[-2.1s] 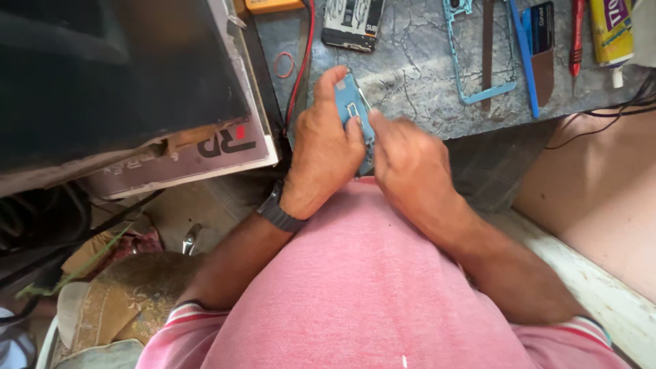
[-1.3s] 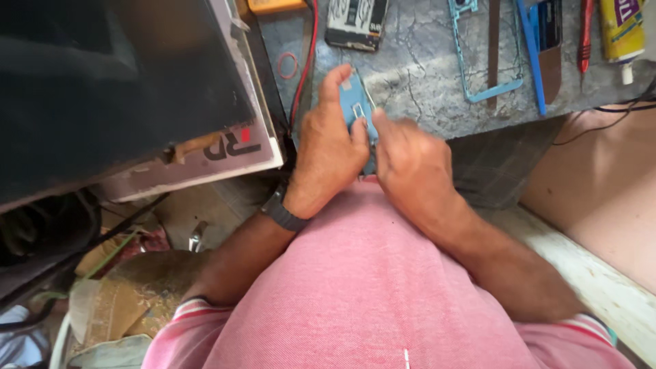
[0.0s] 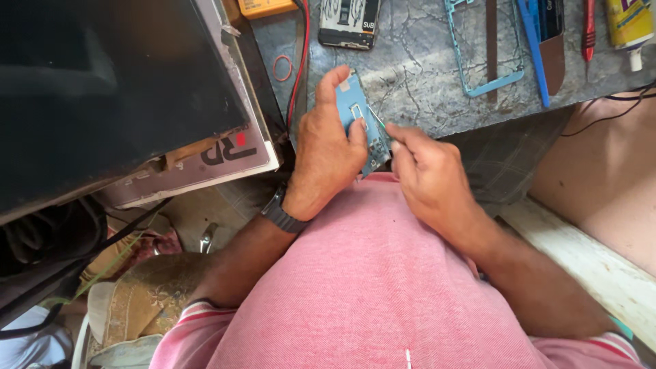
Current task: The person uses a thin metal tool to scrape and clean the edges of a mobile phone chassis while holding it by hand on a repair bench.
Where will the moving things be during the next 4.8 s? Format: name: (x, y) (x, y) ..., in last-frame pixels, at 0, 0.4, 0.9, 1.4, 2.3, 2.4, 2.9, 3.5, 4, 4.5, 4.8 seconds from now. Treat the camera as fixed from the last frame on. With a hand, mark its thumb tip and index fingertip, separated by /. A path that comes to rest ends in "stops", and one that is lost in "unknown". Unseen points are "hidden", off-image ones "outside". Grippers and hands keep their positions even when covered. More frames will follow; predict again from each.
green screwdriver: (385, 129) (374, 115) (373, 109) (374, 111) (378, 129) (392, 151) (398, 162) (398, 155) (426, 154) (406, 75) (397, 105)
blue toothbrush: (534, 43) (534, 43) (534, 43) (534, 43) (534, 43) (534, 43) (534, 43) (534, 43) (534, 43) (534, 43) outside
left hand: (359, 121)/(339, 66) (361, 125)/(342, 71) (362, 124)/(343, 70) (363, 125)/(345, 71) (360, 121)/(343, 72) (358, 117)/(341, 66) (356, 113)/(337, 63) (357, 114)/(340, 63) (351, 111)/(330, 61) (359, 113)/(313, 48) (360, 122)/(305, 59)
right hand: (396, 144)/(388, 126) (385, 143)/(380, 120) (382, 137)/(377, 114) (384, 139)/(380, 116) (387, 148)/(383, 127) (401, 169)/(396, 150) (409, 182)/(402, 163) (408, 169)/(401, 149) (438, 163)/(429, 147) (410, 90)/(410, 83) (518, 39)/(531, 26)

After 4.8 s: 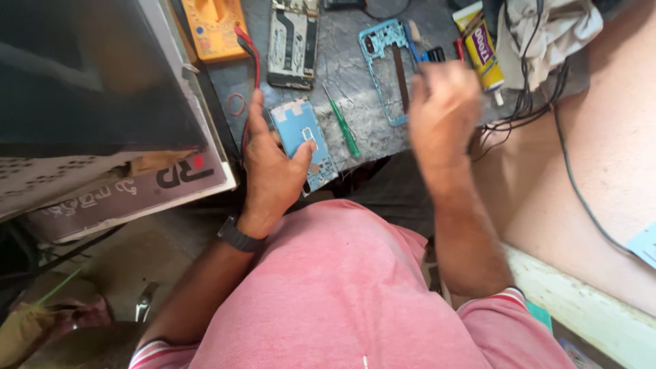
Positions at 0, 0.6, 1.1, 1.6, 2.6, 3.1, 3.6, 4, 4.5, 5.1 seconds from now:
light blue phone chassis: (304, 141) (301, 136) (309, 143) (298, 128) (285, 133) (289, 140) (293, 138) (292, 139) (283, 134) (291, 131)
blue toothbrush: (415, 51) (376, 96) (368, 115) (369, 176) (409, 83) (361, 108) stops
flat dark metal blade: (400, 78) (400, 78) (400, 78) (400, 78) (400, 78) (390, 78) (388, 83) (405, 71) (371, 134) (362, 121)
left hand: (307, 145)/(255, 93) (302, 138)/(289, 116) (308, 140)/(307, 114) (298, 119)/(291, 99) (288, 141)/(244, 93) (294, 143)/(277, 108) (296, 141)/(268, 101) (294, 140)/(265, 98) (295, 144)/(277, 111) (297, 140)/(265, 103)
right hand: (417, 82)/(423, 73) (394, 110)/(404, 82) (398, 116)/(394, 112) (389, 184)/(377, 177) (411, 90)/(419, 83) (393, 97)/(397, 95) (402, 91)/(403, 74) (420, 69)/(420, 59) (369, 130)/(374, 127) (355, 129)/(365, 124)

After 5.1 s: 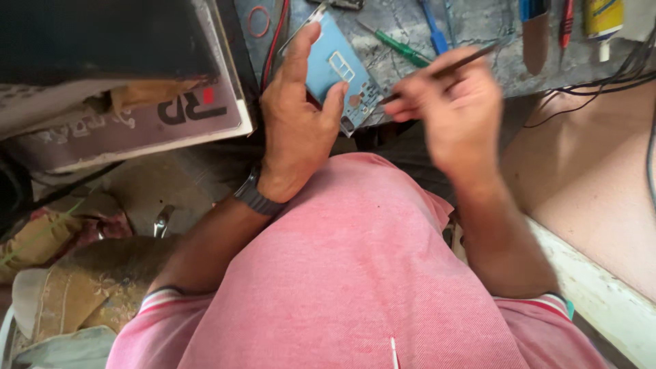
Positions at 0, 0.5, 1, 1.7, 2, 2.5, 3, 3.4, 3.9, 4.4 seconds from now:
flat dark metal blade: (441, 73) (387, 146) (381, 148) (391, 138) (396, 140) (402, 145) (425, 100) (428, 72) (433, 60) (433, 68)
left hand: (341, 84)/(308, 29) (351, 88)/(323, 34) (349, 90)/(327, 37) (350, 84)/(319, 42) (352, 86)/(323, 43) (354, 83)/(326, 37) (361, 98)/(327, 44) (348, 126)/(358, 75) (357, 143)/(360, 73) (360, 144)/(360, 73)
right hand: (417, 78)/(431, 73) (370, 134)/(381, 126) (365, 138)/(378, 136) (377, 124)/(383, 129) (375, 123)/(386, 126) (385, 120)/(391, 128) (389, 91)/(402, 89) (397, 87)/(407, 81) (401, 72)/(412, 70) (400, 78)/(413, 76)

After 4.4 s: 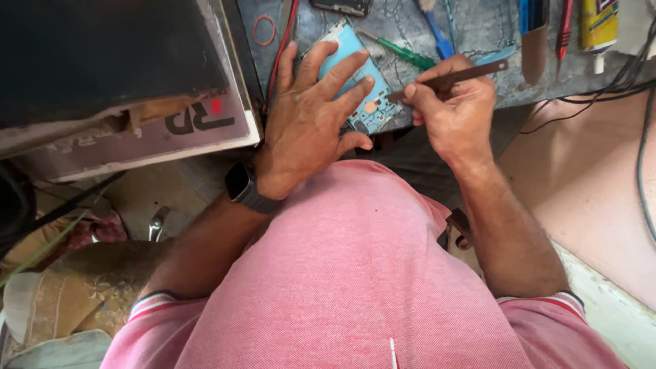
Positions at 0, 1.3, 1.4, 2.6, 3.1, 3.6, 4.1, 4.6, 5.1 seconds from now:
flat dark metal blade: (449, 80) (455, 81) (452, 83) (456, 87) (460, 82) (447, 87) (455, 86) (443, 95) (447, 95)
right hand: (409, 85)/(422, 83) (416, 82)/(428, 80) (415, 84)/(428, 82) (416, 93)/(427, 94) (420, 83)/(435, 82) (408, 93)/(419, 96) (417, 88)/(429, 87) (410, 96)/(421, 95) (404, 97)/(420, 100)

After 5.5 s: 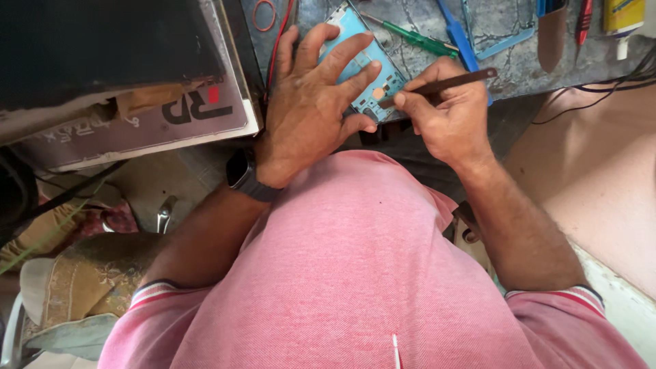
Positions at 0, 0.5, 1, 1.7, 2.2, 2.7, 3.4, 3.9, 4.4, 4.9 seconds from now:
flat dark metal blade: (439, 87) (449, 83) (436, 86) (413, 89) (417, 87) (439, 88) (460, 71) (437, 81) (451, 73) (436, 103)
left hand: (372, 132)/(379, 67) (358, 126)/(365, 36) (356, 121)/(352, 24) (358, 120)/(354, 26) (349, 109)/(356, 27) (348, 105)/(352, 32) (352, 112)/(356, 29) (353, 110)/(355, 25) (352, 115)/(357, 33) (353, 112)/(355, 36)
right hand: (397, 95)/(411, 95) (409, 93)/(423, 93) (394, 96)/(406, 97) (372, 101)/(387, 99) (381, 107)/(391, 105) (399, 101)/(411, 100) (418, 83)/(427, 83) (397, 95)/(407, 96) (411, 77)/(425, 76) (409, 85)/(417, 88)

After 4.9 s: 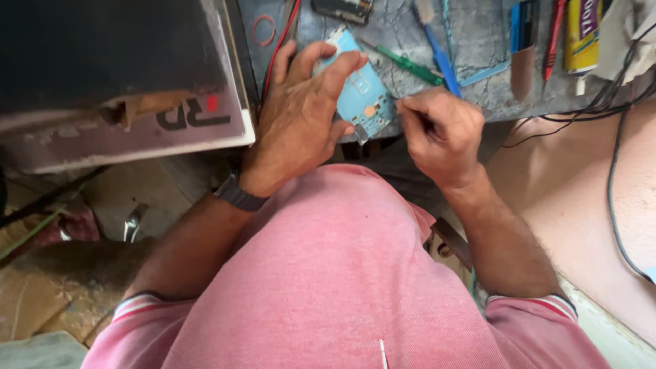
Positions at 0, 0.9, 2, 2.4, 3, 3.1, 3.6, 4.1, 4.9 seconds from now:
light blue phone chassis: (356, 85) (358, 89) (358, 108) (346, 128) (337, 115) (338, 113) stops
flat dark metal blade: (426, 121) (419, 110) (485, 123) (435, 121) (428, 98) (421, 88) (417, 68) (404, 77) (414, 69)
left hand: (349, 125)/(359, 54) (354, 126)/(365, 58) (359, 88)/(346, 66) (345, 113)/(340, 84) (338, 114)/(324, 81) (340, 116)/(323, 85) (341, 110)/(324, 95) (340, 111)/(324, 93) (341, 108)/(326, 88)
right hand: (402, 104)/(410, 106) (398, 91)/(405, 94) (441, 118)/(457, 120) (395, 121)/(409, 118) (390, 99)/(401, 96) (384, 92)/(392, 93) (379, 87)/(386, 84) stops

